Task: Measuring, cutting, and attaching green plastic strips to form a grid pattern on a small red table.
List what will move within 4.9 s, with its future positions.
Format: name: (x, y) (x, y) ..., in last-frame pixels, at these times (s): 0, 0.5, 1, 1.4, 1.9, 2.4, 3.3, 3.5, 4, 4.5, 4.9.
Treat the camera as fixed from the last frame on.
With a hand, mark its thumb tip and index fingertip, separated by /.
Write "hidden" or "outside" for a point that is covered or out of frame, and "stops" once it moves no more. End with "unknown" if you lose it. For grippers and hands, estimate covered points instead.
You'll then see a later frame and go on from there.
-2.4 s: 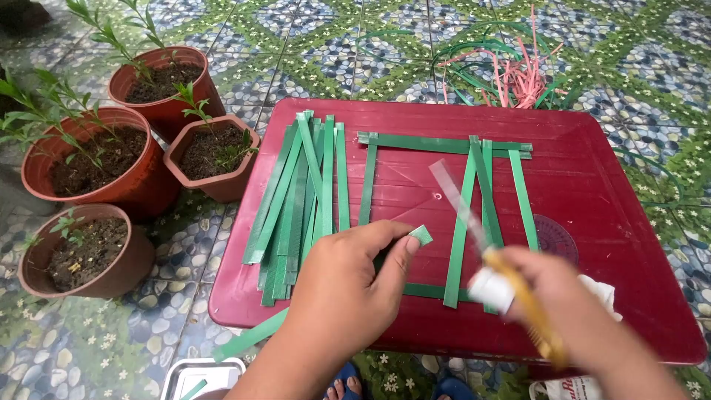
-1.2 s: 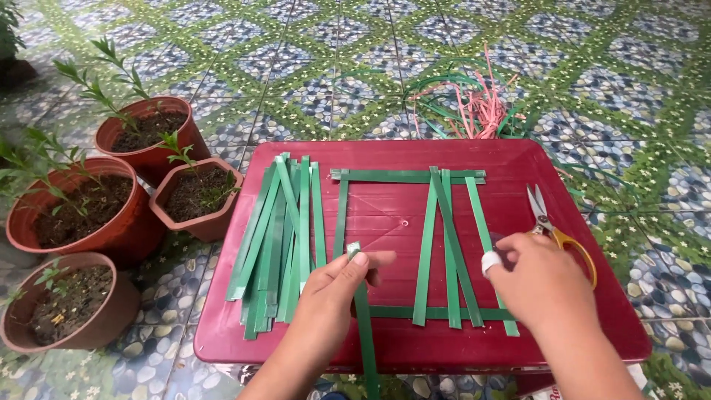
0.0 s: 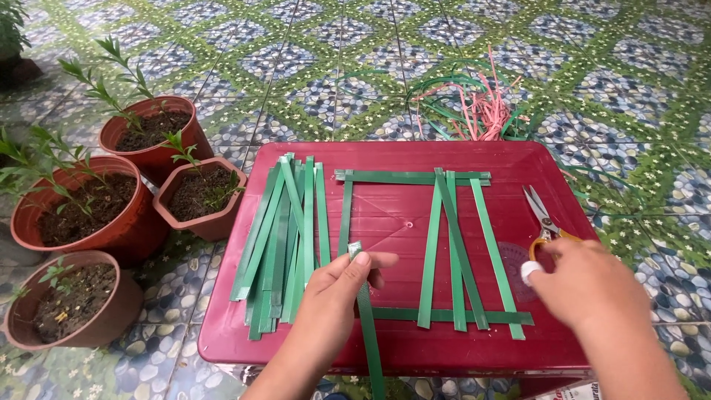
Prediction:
clear plastic protractor: (512, 270) (512, 270) (512, 270) (519, 259) (520, 251) (432, 292) (434, 289) (430, 290) (425, 295) stops
green plastic strip: (368, 322) (368, 323) (366, 322) (370, 321) (380, 319) (411, 285) (410, 225) (410, 214) stops
left hand: (363, 253)/(395, 262) (363, 253)/(395, 262) (362, 253)/(394, 262) (364, 251)/(396, 257) (367, 251)/(395, 254) (386, 267)/(406, 275) (406, 283)/(415, 271) (407, 288)/(414, 265) stops
right hand: (528, 265)/(545, 246) (561, 264)/(583, 273) (535, 245)/(549, 256) (514, 267)/(540, 255) (523, 250)/(527, 253) (426, 289)/(405, 300) (430, 280)/(417, 278) (421, 288)/(410, 280) (414, 296)/(408, 290) (410, 299)/(401, 284) (413, 300)/(402, 288)

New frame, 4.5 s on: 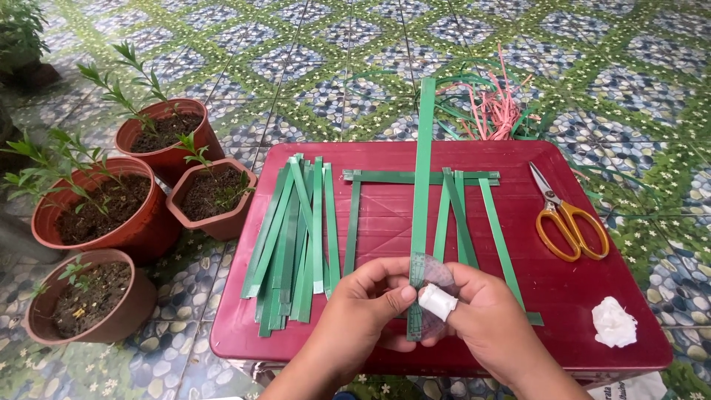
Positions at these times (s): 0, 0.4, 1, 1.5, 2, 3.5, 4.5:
green plastic strip: (421, 211) (419, 212) (419, 213) (417, 213) (419, 211) (389, 218) (389, 218)
left hand: (414, 289)/(421, 267) (413, 289)/(420, 268) (412, 293)/(420, 270) (411, 291)/(420, 269) (413, 291)/(421, 269) (392, 277)/(403, 279) (390, 277)/(403, 271)
right hand: (416, 297)/(408, 282) (419, 298)/(409, 285) (419, 296)/(411, 287) (416, 293)/(408, 280) (417, 293)/(411, 285) (405, 305)/(397, 303) (405, 308)/(397, 304)

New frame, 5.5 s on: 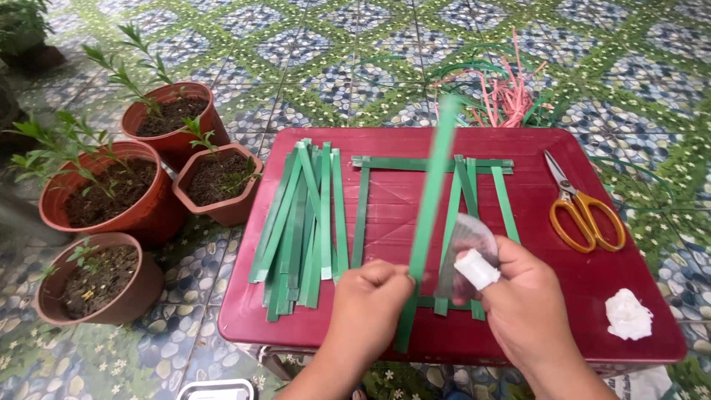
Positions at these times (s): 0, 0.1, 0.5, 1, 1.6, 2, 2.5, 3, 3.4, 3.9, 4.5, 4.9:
clear plastic protractor: (467, 254) (469, 250) (464, 257) (463, 254) (463, 256) (461, 256) (462, 256) (461, 255) (462, 257) (464, 259) (425, 282) (423, 285)
green plastic strip: (427, 222) (444, 231) (450, 240) (450, 240) (451, 241) (449, 241) (450, 241) (449, 240) (450, 242) (450, 246) (408, 281) (405, 284)
left hand: (407, 282)/(387, 311) (425, 288)/(414, 314) (423, 295)/(408, 322) (425, 296)/(420, 319) (425, 298)/(417, 322) (425, 296)/(419, 322) (426, 296)/(419, 322) (425, 295)/(423, 318) (427, 296)/(428, 318) (428, 301)/(430, 321) (398, 260)/(413, 258) (397, 261)/(408, 269)
right hand: (457, 262)/(452, 246) (460, 250)/(455, 239) (454, 252)/(452, 250) (453, 252)/(451, 250) (455, 251)/(449, 252) (454, 250)/(448, 249) (454, 252)/(450, 246) (454, 253)/(450, 244) (453, 252)/(449, 246) (455, 255)/(449, 250) (414, 290)/(408, 287) (413, 296)/(405, 283)

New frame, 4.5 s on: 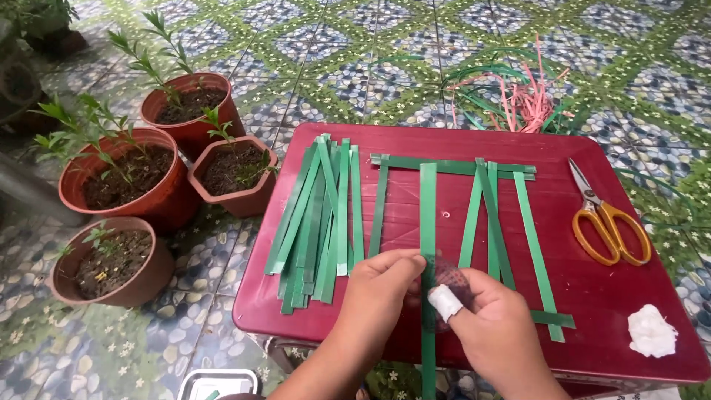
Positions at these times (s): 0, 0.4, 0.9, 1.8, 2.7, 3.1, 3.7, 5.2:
clear plastic protractor: (446, 286) (443, 288) (441, 290) (495, 255) (496, 257) (495, 256) (494, 256) (593, 275)
green plastic strip: (429, 283) (426, 285) (422, 285) (455, 297) (455, 299) (456, 298) (455, 298) (443, 288)
left hand: (420, 261)/(435, 259) (419, 262)/(431, 271) (412, 263)/(433, 256) (447, 300)/(433, 326) (447, 299)/(440, 327) (446, 301)/(443, 325) (446, 301)/(441, 327) (414, 247)/(434, 242)
right hand: (434, 293)/(427, 289) (433, 299)/(424, 285) (430, 299)/(425, 294) (478, 256)/(476, 244) (478, 257)/(477, 244) (480, 255)/(476, 247) (478, 257)/(475, 250) (443, 312)/(455, 329)

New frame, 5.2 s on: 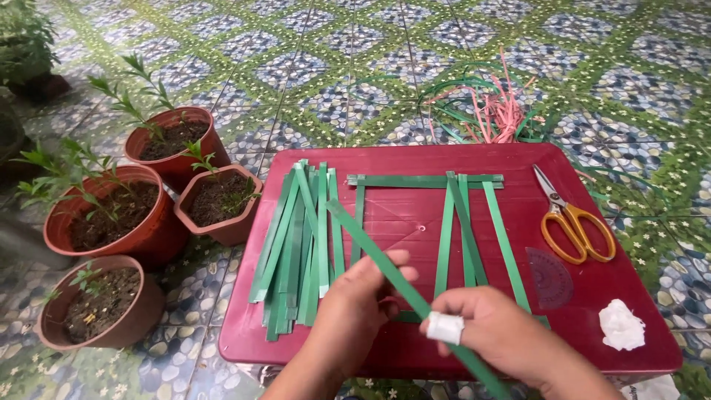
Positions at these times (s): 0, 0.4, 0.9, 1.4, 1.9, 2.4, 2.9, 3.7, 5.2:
green plastic strip: (418, 301) (413, 270) (416, 249) (417, 247) (422, 235) (385, 251) (390, 275) (381, 277) (396, 246)
left hand: (388, 264)/(407, 257) (356, 246)/(367, 246) (328, 232)/(338, 220) (328, 230)/(331, 222) (311, 227)/(316, 219) (360, 246)/(365, 241) (407, 273)/(413, 281) (407, 279)/(410, 282) (358, 243)/(353, 236)
right hand: (419, 325)/(431, 340) (455, 295)/(446, 280) (492, 271)/(473, 261) (492, 270)/(479, 261) (516, 250)/(514, 233) (469, 277)/(463, 260) (452, 299)/(438, 293) (456, 296)/(440, 288) (503, 259)/(497, 254)

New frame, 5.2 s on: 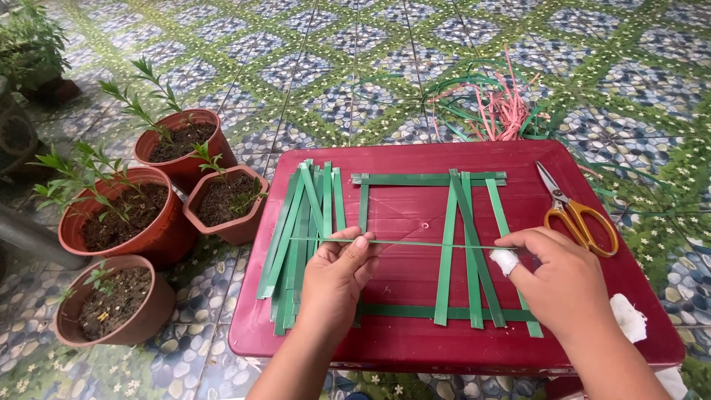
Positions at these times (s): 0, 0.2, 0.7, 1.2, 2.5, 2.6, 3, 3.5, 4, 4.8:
green plastic strip: (400, 242) (397, 249) (481, 239) (465, 243) stops
green plastic strip: (319, 223) (319, 223) (319, 223) (317, 233) (496, 253) (496, 253) (501, 239) (358, 256) (378, 262) (463, 267)
left hand: (362, 239)/(358, 233) (363, 240)/(359, 233) (331, 248)/(314, 243) (322, 261)/(312, 248) (403, 296)/(412, 289) (404, 300)/(417, 284) (410, 282)/(424, 285) (412, 279)/(416, 271) (415, 277)/(419, 273) (402, 273)/(399, 252)
right hand: (505, 254)/(500, 250) (483, 274)/(479, 266) (490, 304)/(492, 318) (488, 272)/(490, 282) (534, 235)/(524, 219) (531, 237)/(523, 221) (458, 271)/(454, 278) (439, 296)/(433, 278) (453, 293)/(439, 277) (477, 282)/(458, 259)

